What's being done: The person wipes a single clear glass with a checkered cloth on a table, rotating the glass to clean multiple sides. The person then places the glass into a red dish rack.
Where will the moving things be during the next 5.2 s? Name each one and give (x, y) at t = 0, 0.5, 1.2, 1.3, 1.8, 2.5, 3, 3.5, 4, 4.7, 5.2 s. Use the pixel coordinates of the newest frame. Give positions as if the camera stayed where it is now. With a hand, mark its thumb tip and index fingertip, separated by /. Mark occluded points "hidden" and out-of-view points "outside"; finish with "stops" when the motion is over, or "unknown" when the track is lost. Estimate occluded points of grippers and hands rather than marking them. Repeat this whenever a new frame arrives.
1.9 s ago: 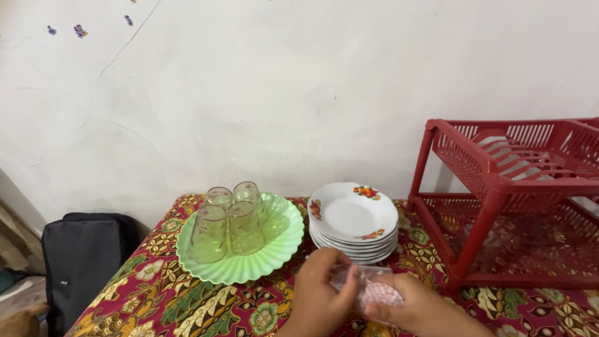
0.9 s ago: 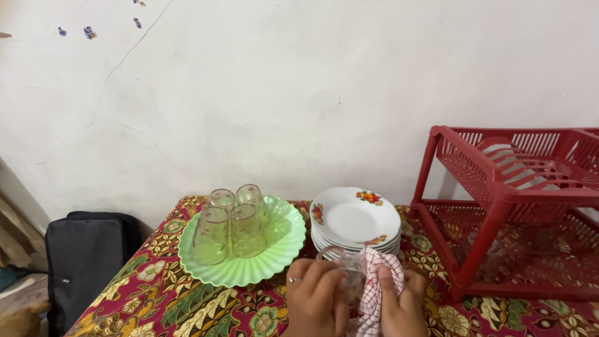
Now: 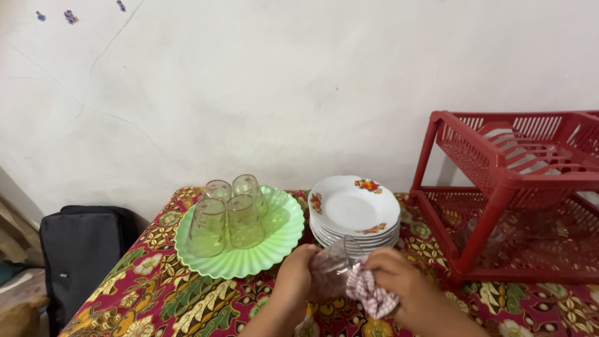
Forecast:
clear glass mug: (332, 270) (354, 255) (356, 268) (361, 272) (350, 268) (349, 277) (358, 275) (355, 269) (355, 262) (350, 252) (344, 248)
red and white checkered cloth: (373, 290) (342, 304) (402, 260) (400, 264) (428, 248) (381, 271) (386, 265) (374, 268) (362, 274) (371, 287) (376, 280)
left hand: (307, 250)/(323, 255) (327, 246)/(365, 257) (352, 278)/(355, 254) (376, 301)/(356, 265) (347, 265)/(349, 252) (335, 256)/(356, 238) (345, 254)/(370, 247) (338, 255)/(372, 246) (353, 263)/(358, 243) (321, 241)/(369, 248) (320, 242)/(365, 245)
right hand: (376, 292)/(365, 283) (327, 306)/(322, 310) (404, 263)/(414, 242) (410, 264)/(399, 255) (437, 240)/(441, 222) (393, 269)/(371, 254) (386, 277)/(393, 259) (366, 290)/(377, 267) (359, 290)/(368, 272) (360, 312)/(366, 312) (371, 295)/(370, 296)

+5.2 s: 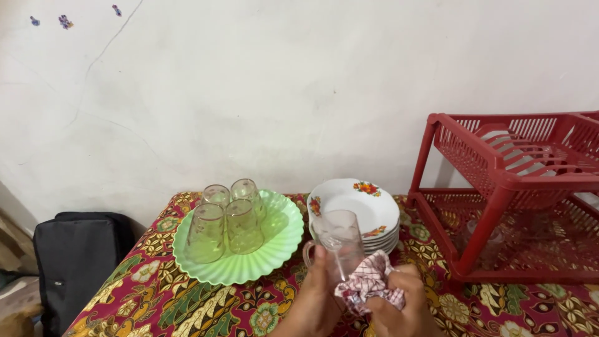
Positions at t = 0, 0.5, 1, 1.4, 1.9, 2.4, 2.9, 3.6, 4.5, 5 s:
clear glass mug: (339, 251) (354, 254) (353, 268) (358, 266) (366, 264) (382, 270) (331, 262) (340, 255) (347, 264) (361, 274)
red and white checkered cloth: (371, 282) (379, 274) (378, 275) (385, 275) (404, 274) (411, 265) (356, 262) (386, 277) (391, 269) (399, 270)
left hand: (315, 245)/(359, 248) (347, 264)/(353, 237) (336, 265)/(363, 253) (380, 304)/(363, 243) (354, 269)/(352, 239) (367, 302)/(378, 274) (308, 240)/(335, 242) (335, 254)/(328, 231) (331, 253)/(328, 249) (348, 265)/(349, 275)
right hand: (366, 297)/(365, 298) (369, 295)/(373, 274) (372, 305)/(383, 303) (405, 263)/(395, 257) (398, 283)/(412, 282) (429, 239)/(422, 239) (344, 319)/(344, 280) (404, 254)/(380, 249) (377, 277)/(380, 261) (387, 276)/(393, 248)

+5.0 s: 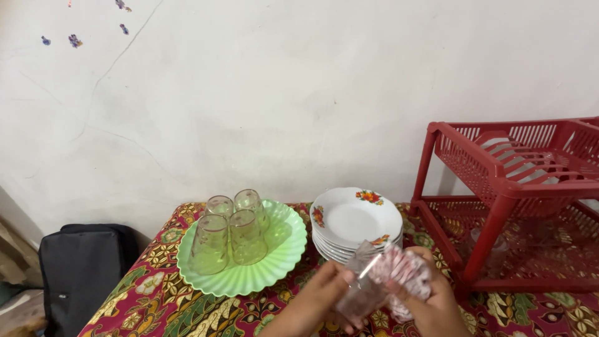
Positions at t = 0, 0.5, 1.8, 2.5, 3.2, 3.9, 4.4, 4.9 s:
clear glass mug: (363, 283) (354, 271) (355, 272) (345, 277) (360, 295) (339, 280) (360, 300) (342, 274)
red and white checkered cloth: (402, 278) (342, 306) (352, 280) (366, 303) (409, 270) (370, 273) (360, 296) (389, 282)
left hand: (350, 274)/(352, 284) (360, 277)/(365, 262) (356, 277)/(363, 267) (322, 265)/(361, 258) (345, 287)/(368, 268) (325, 254)/(328, 242) (369, 304)/(350, 283) (305, 250)/(321, 264)
right hand: (390, 285)/(396, 256) (348, 308)/(358, 283) (348, 326)/(336, 310) (370, 316)/(373, 296) (388, 285)/(399, 253) (380, 327)/(376, 262) (360, 326)/(342, 288) (392, 287)/(400, 252)

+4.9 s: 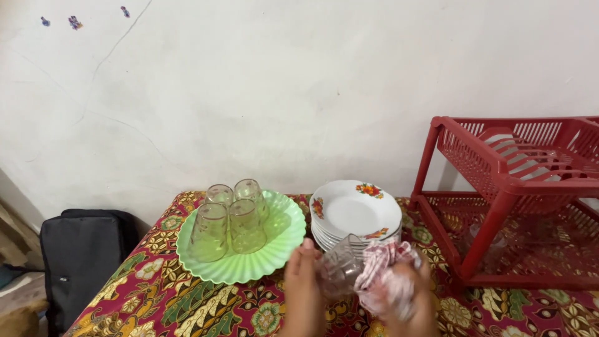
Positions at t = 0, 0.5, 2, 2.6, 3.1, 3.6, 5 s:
clear glass mug: (341, 268) (361, 291) (358, 273) (339, 258) (348, 282) (360, 281) (368, 306)
red and white checkered cloth: (387, 276) (388, 291) (329, 312) (377, 290) (386, 280) (358, 318) (411, 258)
left hand: (305, 243)/(320, 257) (376, 308)/(371, 305) (331, 255)/(358, 266) (315, 248)/(357, 248) (362, 287)/(355, 257) (362, 284)/(371, 261) (357, 278)/(370, 267)
right hand: (390, 281)/(400, 247) (383, 276)/(366, 280) (328, 319)/(314, 314) (365, 302)/(360, 286) (371, 295)/(372, 270) (371, 308)/(369, 303) (390, 299)/(407, 260)

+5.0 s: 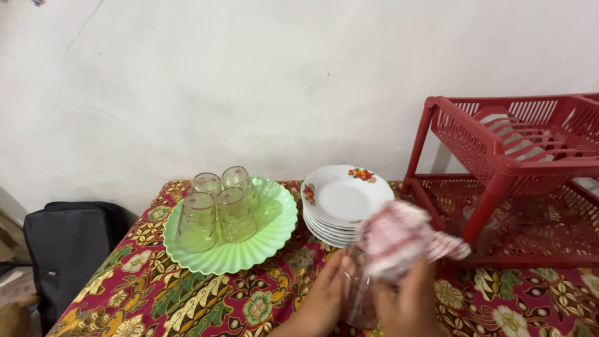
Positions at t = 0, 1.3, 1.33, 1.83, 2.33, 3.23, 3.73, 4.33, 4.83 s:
clear glass mug: (360, 288) (349, 279) (351, 282) (345, 274) (352, 277) (350, 269) (378, 264) (364, 269) (383, 267)
red and white checkered cloth: (402, 240) (357, 262) (363, 257) (376, 272) (397, 256) (385, 271) (406, 268) (393, 264) (415, 274)
left hand: (349, 261)/(362, 250) (340, 246)/(368, 252) (342, 247)/(370, 253) (332, 247)/(356, 245) (327, 247)/(353, 250) (354, 265)/(332, 228) (378, 298)/(371, 259) (343, 252)/(365, 252) (369, 297)/(386, 286)
right hand: (382, 281)/(398, 242) (346, 308)/(343, 291) (353, 296)/(352, 280) (366, 291)/(367, 283) (380, 265)/(392, 254) (374, 266)/(377, 242) (408, 238)/(414, 203) (390, 278)/(397, 256) (407, 231)/(410, 201)

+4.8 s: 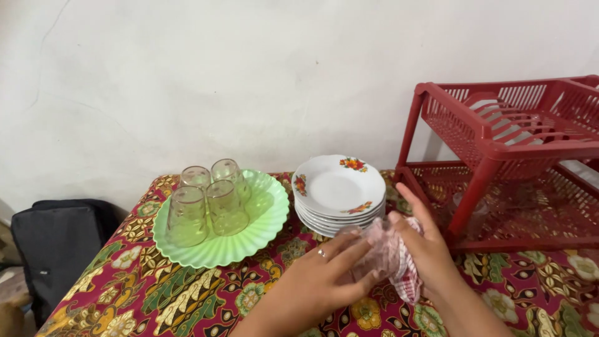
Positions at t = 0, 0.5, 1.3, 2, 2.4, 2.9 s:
clear glass mug: (371, 253) (331, 235) (561, 211) (506, 206) (483, 199) (496, 207)
red and white checkered cloth: (402, 258) (332, 257) stops
left hand: (357, 283)/(373, 272) (342, 255)/(303, 216) (461, 242)/(436, 205) (446, 251)/(431, 220) (453, 257)/(436, 214) (457, 253)/(442, 206)
right hand: (395, 216)/(398, 187) (369, 247)/(367, 204) (540, 215)/(588, 189) (495, 204)/(516, 198) (466, 196)/(479, 202) (496, 219)/(506, 193)

